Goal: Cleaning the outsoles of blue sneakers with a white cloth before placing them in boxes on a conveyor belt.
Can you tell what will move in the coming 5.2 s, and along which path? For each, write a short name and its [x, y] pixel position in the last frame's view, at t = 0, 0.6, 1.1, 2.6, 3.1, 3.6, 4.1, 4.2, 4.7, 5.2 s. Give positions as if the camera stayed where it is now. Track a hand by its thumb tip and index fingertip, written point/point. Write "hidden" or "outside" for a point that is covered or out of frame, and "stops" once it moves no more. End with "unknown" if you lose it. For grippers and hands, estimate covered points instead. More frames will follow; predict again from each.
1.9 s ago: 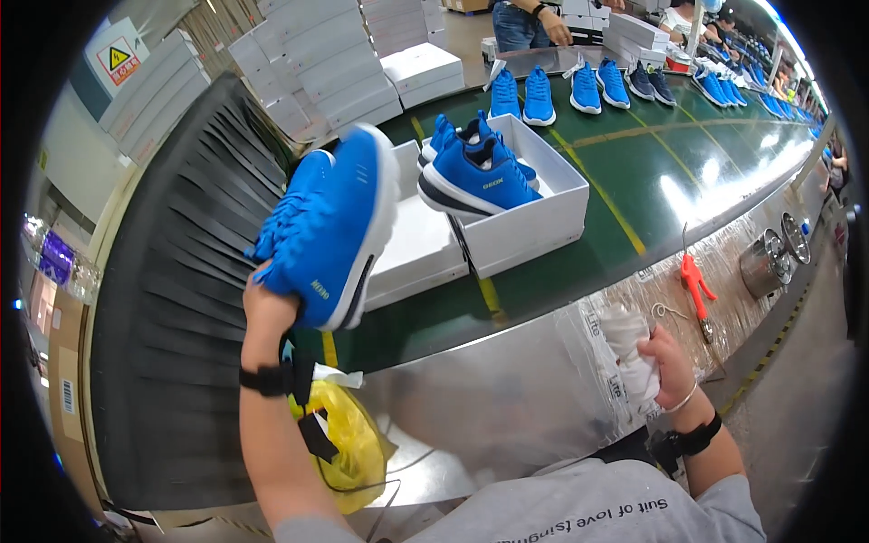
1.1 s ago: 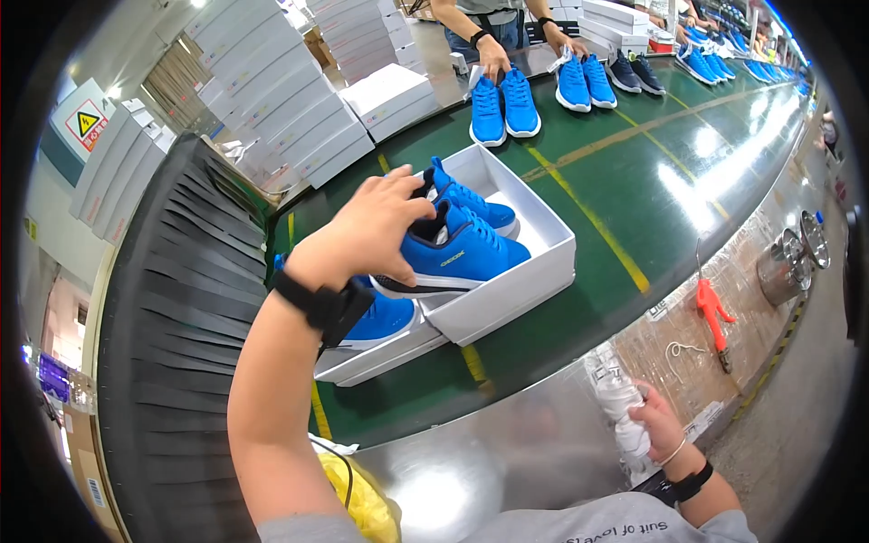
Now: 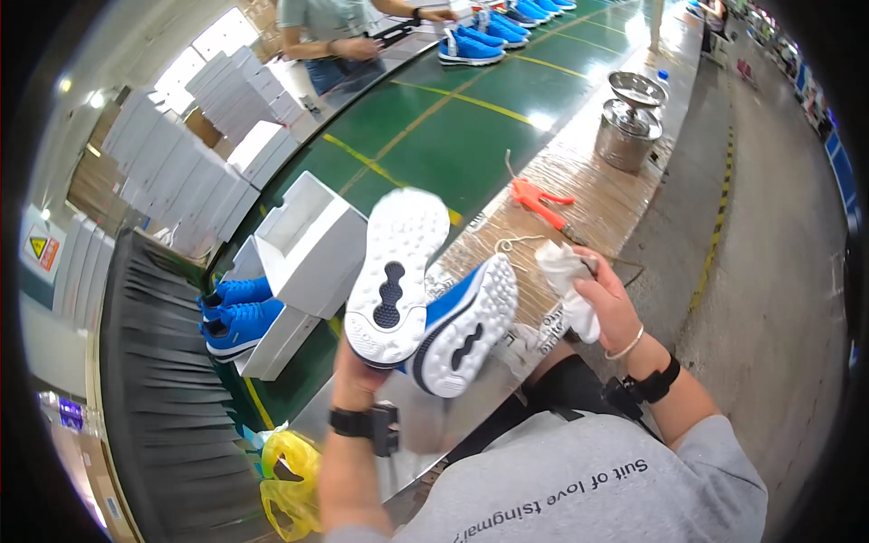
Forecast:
white cloth: [568, 282] [497, 253] [498, 310] [379, 333] [489, 279] [511, 272] [519, 288] [519, 289] [522, 287] [524, 277]
pair of blue sneakers: [428, 299] [438, 344] [440, 332] [481, 320] [418, 287] [293, 307] [230, 263] [251, 260] [239, 298] [239, 298]
left hand: [357, 303]/[389, 289] [393, 375]/[425, 363] [401, 360]/[429, 346] [436, 345]/[451, 332] [369, 341]/[400, 325] [247, 387]/[268, 357] [236, 311]/[216, 300] [242, 307]/[223, 294] [286, 296]/[275, 282] [424, 346]/[411, 329]
right hand: [577, 285]/[568, 254] [513, 266]/[497, 251] [524, 330]/[498, 318] [410, 331]/[379, 337] [522, 304]/[491, 284] [530, 292]/[515, 272] [535, 305]/[521, 289] [536, 307]/[520, 290] [539, 308]/[527, 282] [535, 298]/[530, 268]

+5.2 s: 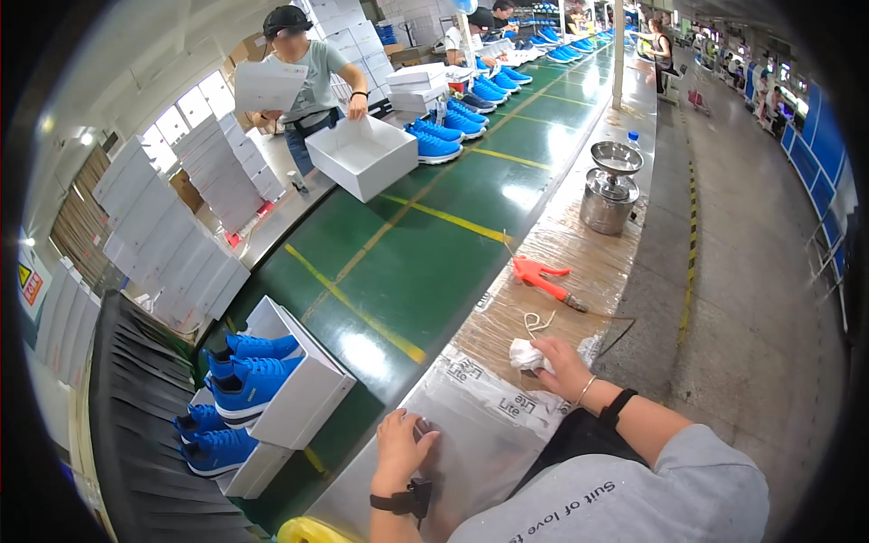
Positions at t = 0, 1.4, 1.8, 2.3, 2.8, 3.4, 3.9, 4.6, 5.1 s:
white cloth: [527, 356] [515, 352] [519, 356] [516, 357] [515, 358] [517, 356] [526, 375] [523, 362] [542, 361]
left hand: [435, 436]/[419, 421] [458, 440]/[432, 422] [461, 440]/[431, 422] unknown
right hand: [540, 373]/[533, 346] [525, 370]/[526, 343] [525, 372]/[530, 341] [537, 346]/[536, 336] [530, 362]/[529, 348] [527, 369]/[530, 345] [539, 392]/[541, 361] [530, 374]/[535, 346] [553, 382]/[552, 350]

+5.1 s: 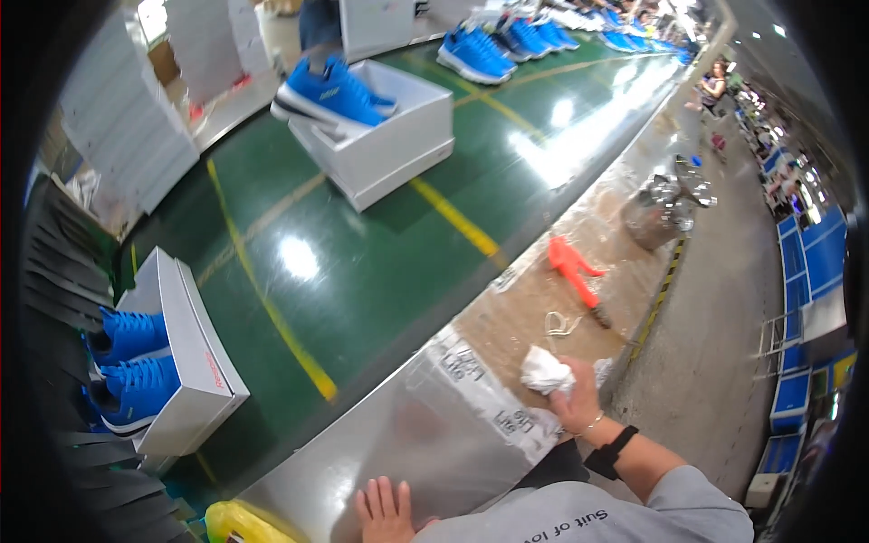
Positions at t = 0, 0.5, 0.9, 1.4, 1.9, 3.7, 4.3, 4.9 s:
white cloth: [545, 371] [544, 370] [531, 365] [528, 361] [535, 373] [570, 343] [664, 183] [693, 203]
pair of blue sneakers: [333, 95] [333, 95] [333, 95] [333, 95] [333, 95] [453, 394] [474, 414] [463, 370]
white shoe box: [380, 138] [380, 138] [380, 138] [380, 138] [363, 152] [387, 269] stops
left hand: [422, 514]/[404, 483] [433, 516]/[405, 485] [424, 507]/[393, 471] [413, 487]/[392, 455] [357, 193]/[347, 156] [425, 429]/[407, 399] [410, 509]/[412, 469] [442, 443]/[437, 400]
right hand: [549, 396]/[560, 363] [553, 391]/[564, 360] [537, 385]/[551, 353] [537, 380]/[547, 352] [544, 392]/[549, 364] [571, 361]/[585, 331] [670, 190]/[665, 171] [691, 204]/[693, 186]

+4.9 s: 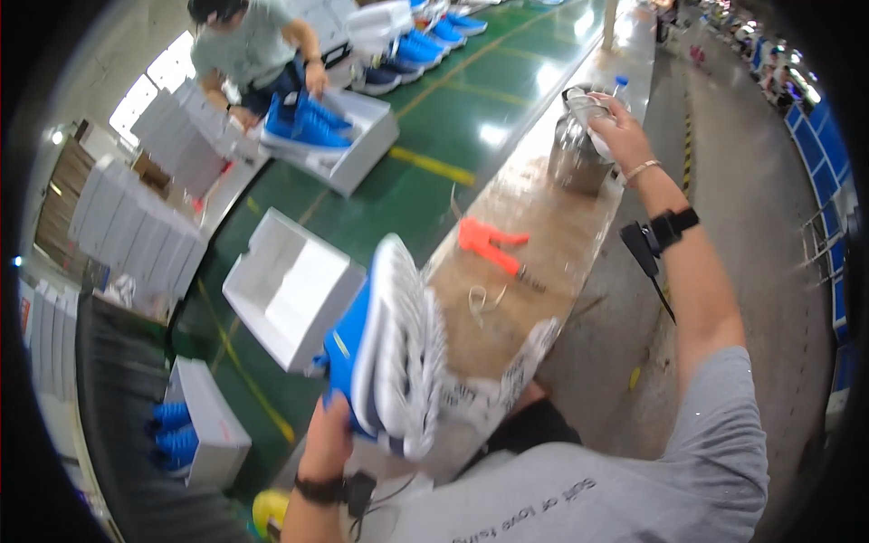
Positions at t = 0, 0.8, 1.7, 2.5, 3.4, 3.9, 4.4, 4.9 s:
white cloth: [593, 122] [396, 383] [393, 456] [374, 298] [477, 301] [478, 319] [476, 304] [495, 291]
pair of blue sneakers: [387, 346] [396, 385] [413, 357] [436, 385] [334, 345] [254, 325] [190, 338] [190, 338]
white shoe box: [292, 289] [292, 289] [292, 289] [292, 289] [292, 289] [292, 289] [267, 329] [232, 349]
left hand: [338, 393]/[360, 369] [353, 415]/[375, 396] [355, 404]/[381, 384] [385, 418]/[393, 403] [267, 411]/[290, 391] [240, 379]/[223, 358] [304, 373]/[313, 338] [300, 275]/[288, 247]
right hand: [587, 125]/[589, 106] [415, 392]/[391, 388] [431, 456]/[399, 465] [393, 299]/[372, 296] [495, 311]/[477, 296] [491, 334]/[474, 317] [488, 318]/[474, 301] [504, 307]/[500, 284]

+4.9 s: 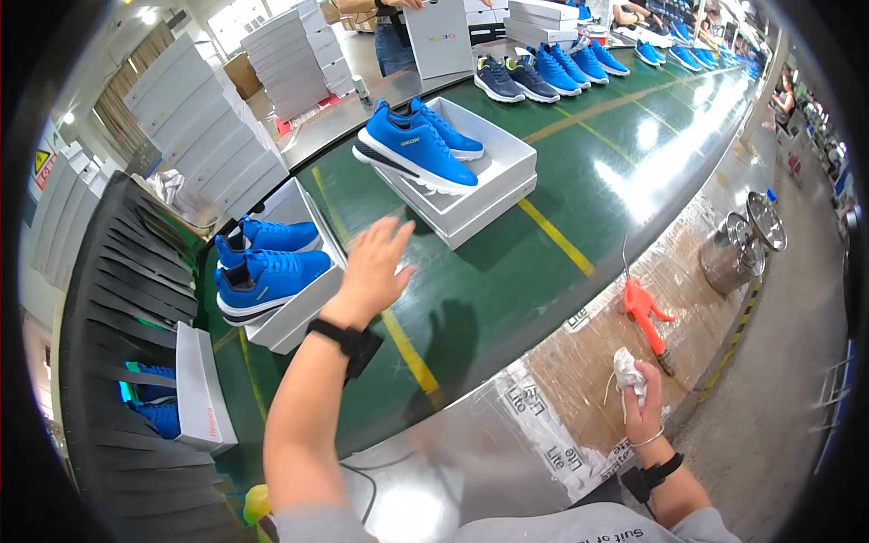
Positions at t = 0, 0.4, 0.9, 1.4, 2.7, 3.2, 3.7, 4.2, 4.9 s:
white cloth: [629, 372] [626, 374] [621, 374] [612, 378] [523, 482] [587, 492] [579, 446] [552, 368] [538, 524]
pair of blue sneakers: [418, 145] [416, 169] [432, 221] [421, 214] [524, 453] [536, 457] [532, 455] [548, 466] [562, 449]
white shoe box: [462, 174] [468, 205] [420, 296] stops
left hand: [409, 269]/[410, 228] [459, 286]/[450, 264] [368, 252]/[374, 216] [370, 280]/[356, 218] [438, 462]/[463, 453] [459, 454]/[487, 445] [470, 448]/[497, 442] [505, 510]/[493, 462] [489, 449]/[517, 428]
right hand: [630, 391]/[637, 367] [627, 394]/[636, 369] [624, 393]/[632, 369] [608, 398]/[620, 372] [543, 497]/[521, 492] [602, 502]/[589, 502] [594, 467]/[577, 462] [578, 379]/[552, 365] [588, 522]/[550, 537]

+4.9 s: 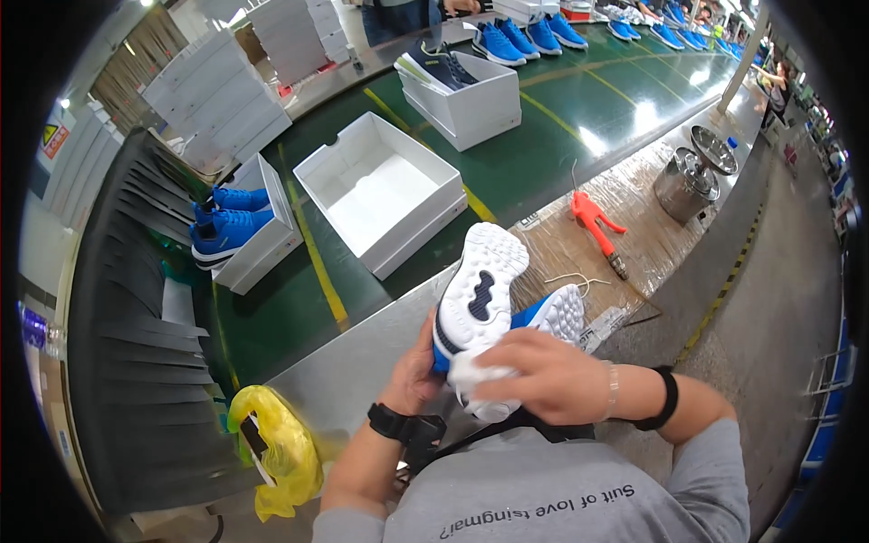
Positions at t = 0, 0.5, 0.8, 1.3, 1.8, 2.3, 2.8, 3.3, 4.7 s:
white cloth: [475, 373] [588, 323] [573, 323] [547, 311] [560, 309] [575, 291] [587, 273] stops
pair of blue sneakers: [502, 312] [328, 181] [337, 170] [322, 179] [314, 184] [287, 164] [285, 150] [285, 150] hidden
pair of navy sneakers: [437, 68] [437, 68] [437, 68] [437, 68] [437, 68] [437, 68] [437, 68] [412, 81] [417, 95]
white shoe box: [380, 193] [380, 193] [380, 193] [380, 193] [354, 203] [322, 184] [305, 175] stops
white shoe box: [466, 102] [466, 102] [466, 102] [466, 102] [466, 102] [466, 102] [466, 102] [441, 114] [447, 163]
left hand: [439, 312]/[469, 305] [320, 222]/[284, 203] [329, 225]/[308, 200] [300, 227]/[293, 197] [371, 266]/[363, 215] [329, 223]/[335, 191] [429, 141]/[424, 103] [418, 152]/[416, 143] [379, 152]/[344, 120]
right hand: [529, 386]/[485, 384] [595, 348]/[592, 325] [578, 346]/[572, 323] [560, 335]/[548, 311] [567, 334]/[558, 311] [583, 313]/[577, 291] [588, 291]/[592, 268] [589, 292]/[593, 270] [582, 285]/[585, 265]

